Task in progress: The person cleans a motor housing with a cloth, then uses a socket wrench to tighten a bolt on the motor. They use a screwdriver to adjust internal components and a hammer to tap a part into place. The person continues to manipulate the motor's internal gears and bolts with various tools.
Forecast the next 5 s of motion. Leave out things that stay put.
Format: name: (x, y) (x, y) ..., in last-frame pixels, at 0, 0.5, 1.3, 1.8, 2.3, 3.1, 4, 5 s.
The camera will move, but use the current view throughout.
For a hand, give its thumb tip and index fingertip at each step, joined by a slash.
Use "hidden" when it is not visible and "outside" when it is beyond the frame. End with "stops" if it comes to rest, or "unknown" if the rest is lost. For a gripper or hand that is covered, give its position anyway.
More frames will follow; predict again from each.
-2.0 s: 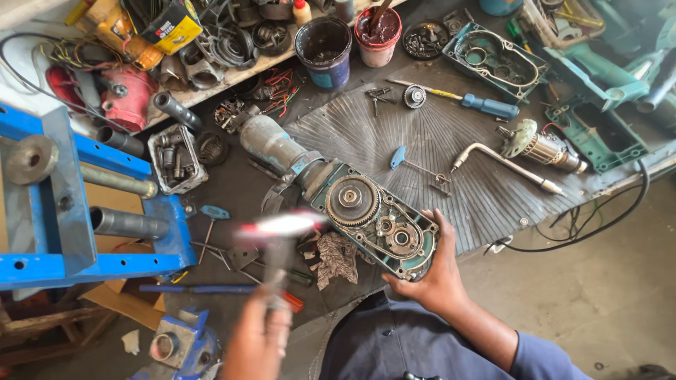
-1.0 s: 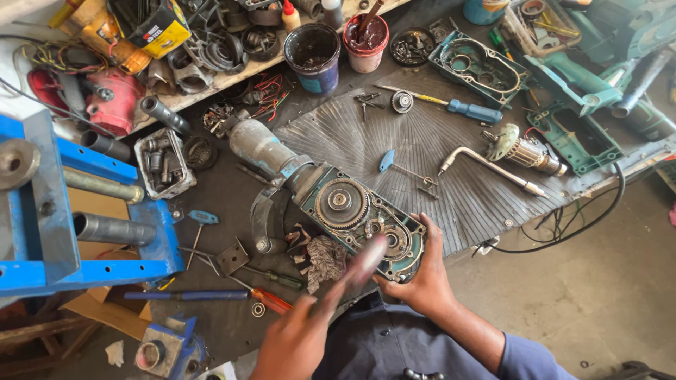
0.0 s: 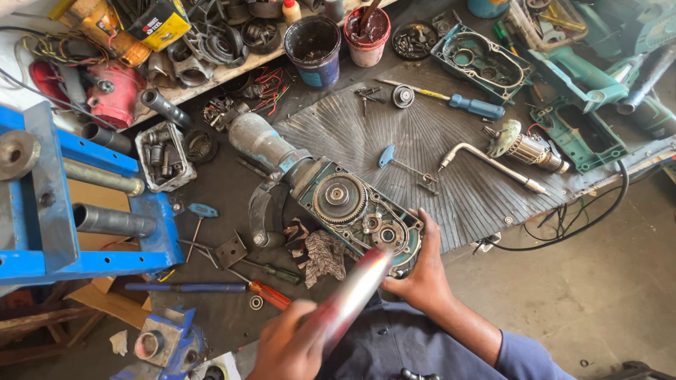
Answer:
red-headed mallet: (333, 311) (248, 269) (229, 274) stops
dirty patterned cloth: (321, 256) (321, 256) (321, 246) (323, 252) (313, 245) (308, 253) stops
small bolt: hidden hidden hidden hidden hidden (339, 266) (371, 254) (361, 241)
left hand: (332, 315)/(337, 279) (265, 302)/(242, 277) (339, 251)/(334, 238) (327, 254)/(318, 247) (331, 259)/(323, 254) (339, 285)/(339, 269) (374, 265)/(371, 255) (380, 264)/(358, 246)
right hand: (376, 274)/(422, 209) (388, 281)/(431, 207) (414, 263)/(429, 216) (425, 272)/(420, 217) (413, 245)/(385, 200) (430, 234)/(411, 207) (417, 240)/(405, 194) (431, 225)/(407, 192)

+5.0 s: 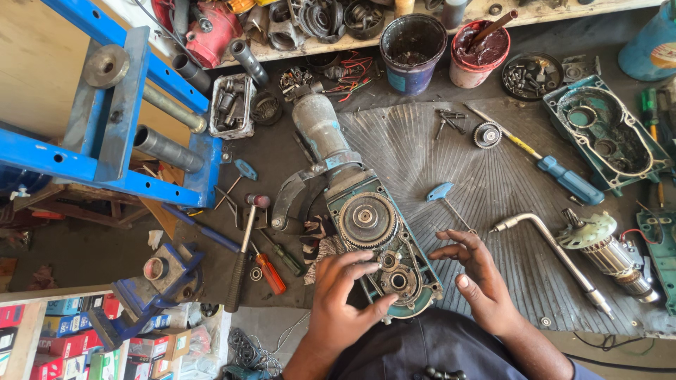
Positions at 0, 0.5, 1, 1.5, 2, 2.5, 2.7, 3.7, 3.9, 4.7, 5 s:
blue T-handle hex key: (443, 195) (443, 195) (443, 195) (443, 195) (443, 196) (474, 176) (483, 223) (368, 269) (366, 274) (370, 293) (364, 274)
small bolt: (378, 265) (386, 279) (387, 274) (384, 279) (387, 278) hidden hidden hidden hidden hidden hidden
left hand: (387, 296)/(372, 269) (389, 290)/(385, 277) (387, 289)/(384, 274) (383, 289)/(380, 279) (388, 283)/(370, 275) (387, 285)/(371, 270) (388, 286)/(371, 267) (385, 283)/(372, 259) (374, 279)/(367, 258) (371, 279)/(373, 262) (371, 298)/(374, 259)
right hand: (459, 281)/(449, 233) (458, 279)/(449, 234) (464, 265)/(459, 229) (460, 235)/(466, 222) (450, 211)/(457, 205) (460, 201)/(461, 192) (455, 243)/(455, 232) (397, 286)/(387, 275) (389, 283)/(378, 269) (387, 286)/(383, 270) (386, 283)/(383, 272)

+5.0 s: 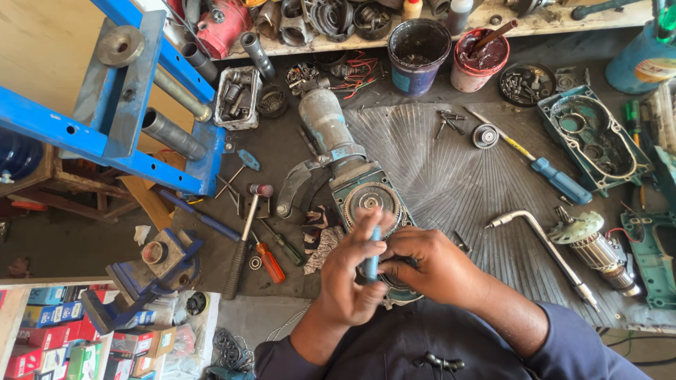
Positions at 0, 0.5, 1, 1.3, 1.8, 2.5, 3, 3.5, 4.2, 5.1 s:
blue T-handle hex key: (373, 253) (387, 247) (385, 250) (385, 261) (413, 261) (407, 269) (381, 261) hidden hidden (394, 263)
left hand: (375, 282)/(378, 246) (399, 260)/(397, 229) (398, 271)/(396, 260) (372, 242)/(403, 236) (404, 262)/(410, 236) (410, 291)/(420, 262) (393, 250)/(413, 253) (400, 267)/(416, 254) (405, 250)/(414, 239) (391, 269)/(390, 249)
right hand: (386, 274)/(383, 263) (398, 271)/(393, 260) (398, 269)/(398, 258) (397, 272)/(393, 261) (406, 270)/(403, 252) (401, 285)/(414, 257) (388, 302)/(449, 253) (387, 292)/(450, 246) (392, 288)/(462, 241) (392, 288)/(411, 266)

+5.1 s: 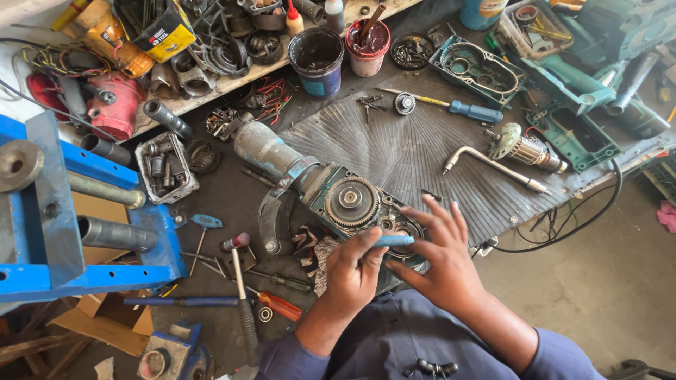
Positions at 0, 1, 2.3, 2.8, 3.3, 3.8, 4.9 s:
blue T-handle hex key: (391, 241) (395, 159) stops
L-shaped socket wrench: (493, 165) (494, 171) (403, 179) (395, 173) (403, 168) (412, 162) (424, 167)
left hand: (389, 249)/(381, 231) (386, 180)/(382, 163) (399, 228)/(381, 221) (401, 232)/(379, 227) (403, 230)/(386, 236) (398, 229)/(381, 231) (399, 237)/(377, 217)
right hand: (395, 267)/(401, 239) (458, 168)/(450, 150) (406, 198)/(388, 198) (401, 199)/(381, 200) (407, 201)/(384, 200) (405, 202)/(380, 200) (425, 165)/(427, 149)

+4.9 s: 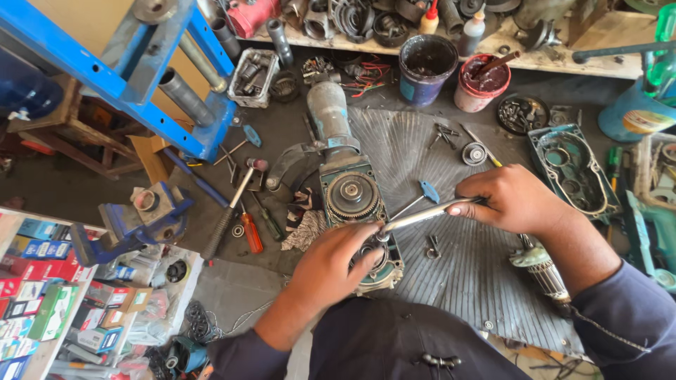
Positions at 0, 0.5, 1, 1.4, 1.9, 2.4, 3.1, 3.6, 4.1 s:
L-shaped socket wrench: (438, 210) (442, 217) (461, 249) (471, 272) (466, 287) (484, 269) (452, 246) (420, 221) (390, 202)
left hand: (380, 255)/(375, 226) (394, 285)/(361, 225) (403, 290)/(371, 234) (407, 291)/(379, 234) (409, 291)/(384, 232) (373, 284)/(370, 221) (364, 294)/(353, 233) (373, 298)/(335, 244) (372, 284)/(328, 242)
right hand: (452, 215)/(466, 204) (456, 227)/(478, 213) (468, 263)/(497, 258) (469, 289)/(503, 296) (459, 300)/(494, 332) (485, 290)/(526, 305) (460, 258)/(494, 248) (437, 227)/(447, 196) (398, 205)/(408, 173)

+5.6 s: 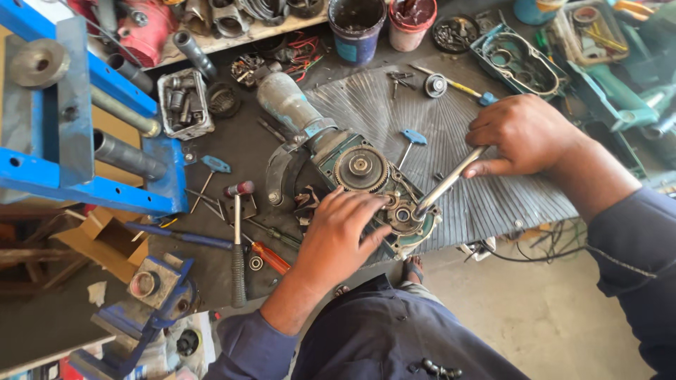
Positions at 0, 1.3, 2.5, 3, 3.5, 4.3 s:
L-shaped socket wrench: (454, 176) (484, 228) (430, 282) (419, 278) (395, 269) (373, 253)
left hand: (390, 232)/(384, 200) (395, 246)/(405, 219) (397, 241)/(406, 222) (398, 243)/(406, 224) (395, 242)/(405, 223) (397, 247)/(392, 229)
right hand: (470, 178)/(477, 149) (499, 257)/(515, 236) (369, 376)/(350, 366) (346, 370)/(351, 362) (304, 364)/(303, 353) (244, 325)/(268, 314)

